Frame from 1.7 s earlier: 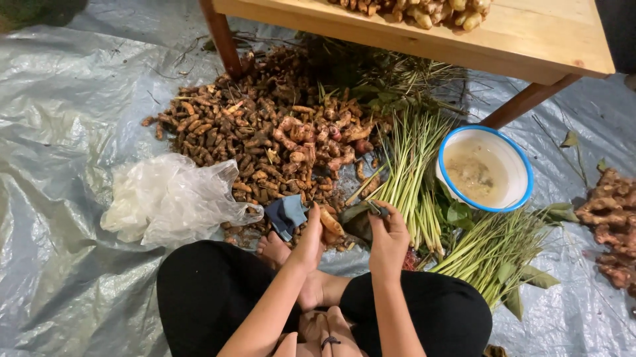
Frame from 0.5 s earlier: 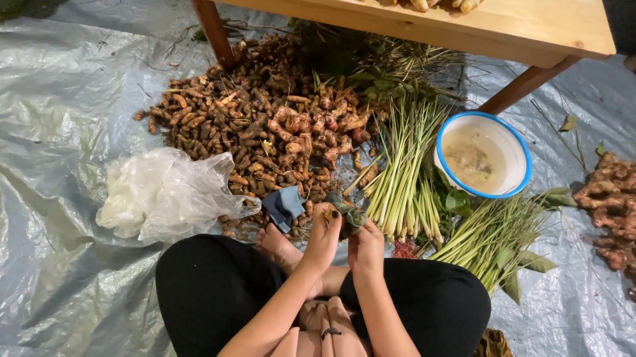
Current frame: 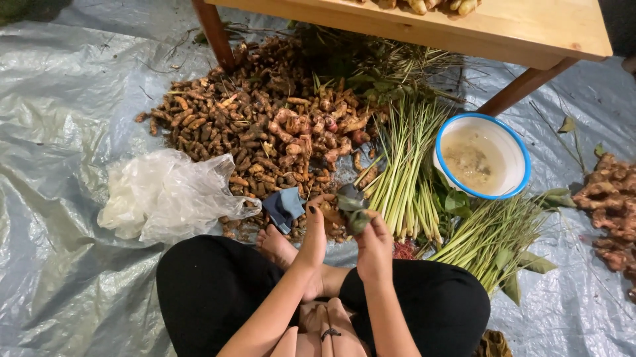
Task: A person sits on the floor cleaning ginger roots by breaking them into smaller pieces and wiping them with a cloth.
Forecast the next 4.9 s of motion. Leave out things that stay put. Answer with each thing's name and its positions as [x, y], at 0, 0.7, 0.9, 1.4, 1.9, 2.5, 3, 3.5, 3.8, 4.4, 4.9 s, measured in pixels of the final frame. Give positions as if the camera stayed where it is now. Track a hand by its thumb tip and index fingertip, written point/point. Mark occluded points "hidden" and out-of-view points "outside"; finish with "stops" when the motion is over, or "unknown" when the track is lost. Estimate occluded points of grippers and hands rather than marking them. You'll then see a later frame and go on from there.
pale yellow ginger root: [332, 213] [331, 217] [331, 219] [330, 222] [333, 223] [331, 222] [328, 225] [328, 226] [327, 230] [320, 227] [314, 224]
dark gray-green cloth: [353, 208] [343, 230] [339, 224] [353, 252] [346, 254] [350, 256] [340, 218] [348, 222] [361, 209] [313, 228] [375, 215]
left hand: [322, 199]/[336, 201] [326, 215]/[345, 196] [332, 212]/[343, 195] [312, 201]/[332, 181] [317, 202]/[332, 188] [323, 202]/[339, 191] [320, 200]/[337, 186] [327, 208]/[345, 193] [323, 210]/[343, 189] [313, 189]/[335, 188] [299, 201]/[325, 183]
right hand: [358, 217]/[357, 211] [339, 224]/[338, 223] [344, 219]/[337, 214] [352, 230]/[345, 221] [344, 231]/[344, 223] [356, 230]/[354, 224] [349, 227]/[350, 208] [358, 215]/[350, 215] [371, 218]/[371, 211] [315, 238]/[308, 239] [399, 220]/[396, 210]

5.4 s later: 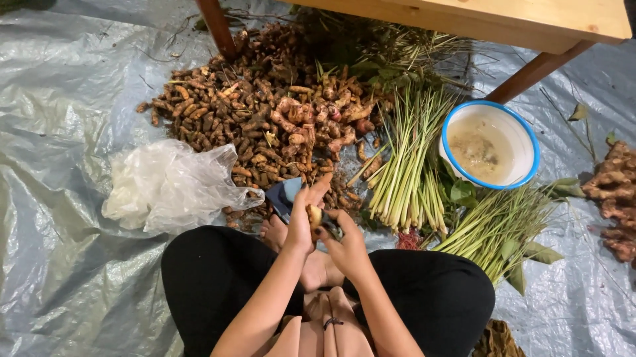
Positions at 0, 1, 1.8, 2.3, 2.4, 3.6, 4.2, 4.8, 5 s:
pale yellow ginger root: [314, 216] [340, 214] [334, 219] [329, 222] [328, 223] [324, 215] [330, 232] [322, 218] [329, 231]
dark gray-green cloth: [331, 226] [357, 232] [334, 223] [356, 216] [355, 214] [334, 220] [352, 225] [333, 229] [346, 230]
left hand: [315, 174]/[330, 183] [328, 214]/[336, 205] [318, 213]/[332, 206] [315, 190]/[334, 201] [319, 189]/[336, 198] [311, 198]/[329, 207] [318, 192]/[325, 210] [317, 195]/[316, 215] [322, 190]/[328, 207]
right hand: [318, 228]/[320, 215] [347, 227]/[351, 226] [328, 227]/[324, 219] [381, 205]/[372, 205] [378, 205]/[370, 205] [331, 242]/[330, 231] [356, 221]/[353, 221] [331, 229]/[327, 230] [359, 220]/[354, 220]

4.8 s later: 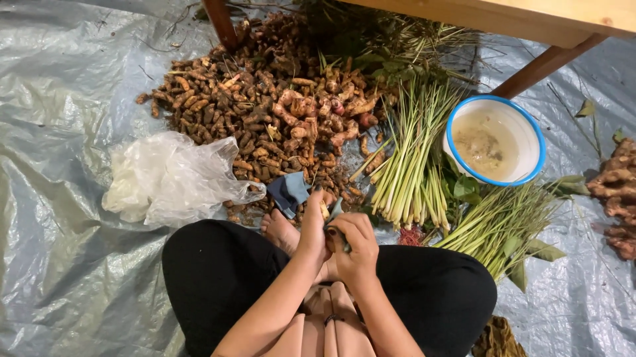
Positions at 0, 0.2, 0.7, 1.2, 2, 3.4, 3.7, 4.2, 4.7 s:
pale yellow ginger root: [325, 211] [331, 225] [332, 201] [330, 197] [340, 213] [348, 208] [356, 216] [337, 201] [342, 206]
dark gray-green cloth: [336, 223] [349, 224] [343, 231] [350, 227] [355, 239] [354, 230] [357, 234] [350, 213] [351, 221]
left hand: [320, 188]/[319, 208] [325, 183]/[331, 200] [322, 185]/[334, 203] [334, 197]/[332, 191] [341, 200]/[347, 212] [350, 208]/[356, 207] [358, 215]/[362, 214] [338, 200]/[345, 202] [341, 202]/[348, 204]
right hand: [334, 223]/[330, 224] [362, 215]/[357, 214] [336, 238]/[340, 213] [348, 221]/[349, 212] [351, 224]/[349, 222] [356, 212]/[353, 213] [360, 207]/[357, 210] [351, 220]/[355, 209] [355, 210]/[352, 212]

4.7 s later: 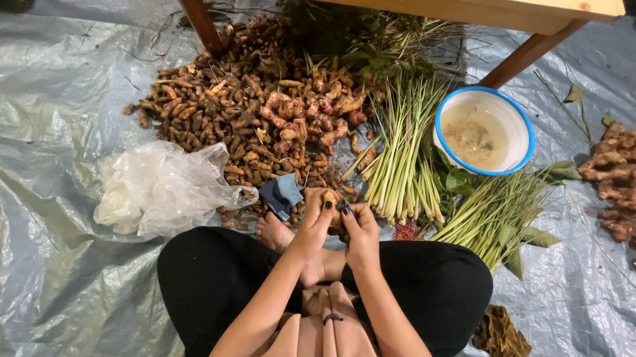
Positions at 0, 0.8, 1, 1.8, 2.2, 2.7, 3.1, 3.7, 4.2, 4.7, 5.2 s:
pale yellow ginger root: [332, 205] [327, 213] [326, 213] [331, 205] [334, 216] [328, 217] [328, 217] [319, 211] [319, 225] [325, 210] [327, 198]
dark gray-green cloth: [343, 220] [359, 232] [359, 235] [355, 232] [347, 231] [355, 241] [359, 238] [369, 215] [319, 201] [336, 216] [370, 190]
left hand: [331, 202]/[338, 204] [313, 195]/[327, 203] [319, 198]/[329, 204] [334, 207]/[340, 211] [333, 203]/[340, 212] [313, 194]/[327, 205] [319, 199]/[332, 204] [302, 186]/[321, 186] [314, 184]/[335, 179] [314, 180]/[322, 184] [306, 173]/[309, 183]
right hand: [346, 209]/[344, 211] [338, 226]/[340, 212] [342, 228]/[343, 221] [334, 223]/[339, 218] [357, 210]/[346, 218] [353, 228]/[349, 220] [347, 231]/[346, 223] [366, 229]/[372, 198] [324, 218]/[319, 212] [334, 220]/[329, 214] [339, 205]/[338, 192]

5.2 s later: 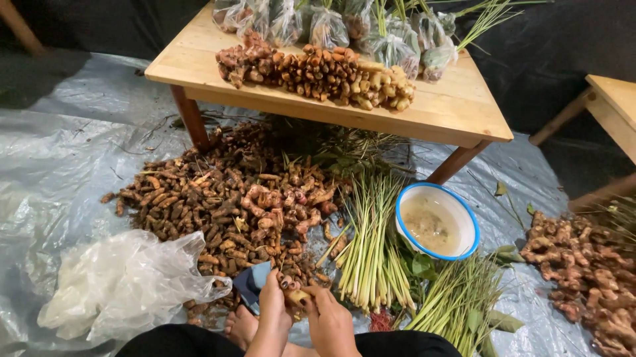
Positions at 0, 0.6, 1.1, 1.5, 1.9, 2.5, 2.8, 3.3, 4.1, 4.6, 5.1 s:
pale yellow ginger root: [296, 296] [352, 226] [405, 94] [403, 80] [395, 82] [395, 82] [395, 82] [395, 82] hidden hidden hidden
dark gray-green cloth: [337, 287] [368, 258] [404, 122] [406, 111] [380, 159] [340, 233] [318, 275] [320, 309] [298, 313] [303, 324] [308, 307]
left hand: [276, 270]/[278, 280] [276, 258]/[276, 246] [285, 280]/[286, 275] [294, 283]/[300, 286] [298, 286]/[306, 290] [293, 288]/[296, 284] [293, 286]/[299, 280] [294, 305]/[294, 300] [287, 307]/[283, 303] [294, 326]/[292, 313] [296, 302]/[293, 293]
right hand: [308, 303]/[308, 290] [372, 231]/[364, 233] [420, 92]/[419, 91] [416, 76]/[418, 78] [417, 73]/[420, 79] [341, 230]/[339, 221] [324, 275]/[322, 265] [318, 298]/[322, 297] [305, 318]/[310, 307] [316, 314]/[316, 303] [321, 316]/[312, 301]

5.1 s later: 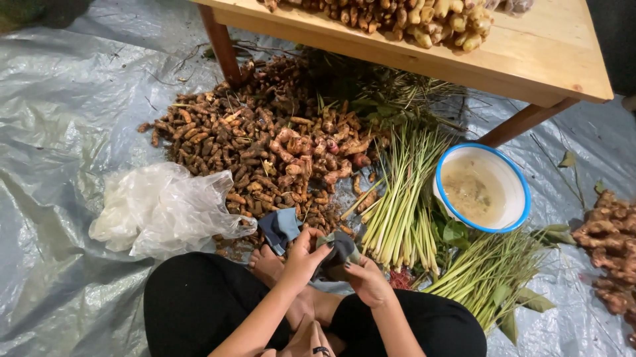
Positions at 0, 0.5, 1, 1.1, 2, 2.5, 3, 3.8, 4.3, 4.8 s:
dark gray-green cloth: [339, 254] [366, 245] [368, 248] [365, 248] [375, 227] [349, 218] [364, 247] [369, 241] [358, 249] [369, 246]
reddish knobby ginger root: hidden hidden [304, 157] [304, 157] [338, 211] [338, 229] [347, 237] [347, 262] [341, 255] [338, 250]
left hand: [328, 247]/[325, 238] [301, 190]/[302, 180] [301, 170]/[306, 151] [301, 172]/[307, 157] [330, 218]/[333, 203] [338, 240]/[339, 227] [340, 246]/[343, 233] [342, 237]/[341, 245] [330, 233]/[329, 254] [333, 238]/[322, 235]
right hand: [351, 264]/[343, 248] [391, 242]/[382, 235] [381, 246]/[375, 239] [380, 245]/[373, 239] [391, 231]/[378, 218] [348, 240]/[354, 226] [376, 235]/[373, 240] [368, 233]/[363, 232] [364, 235]/[352, 234] [370, 237]/[367, 234]

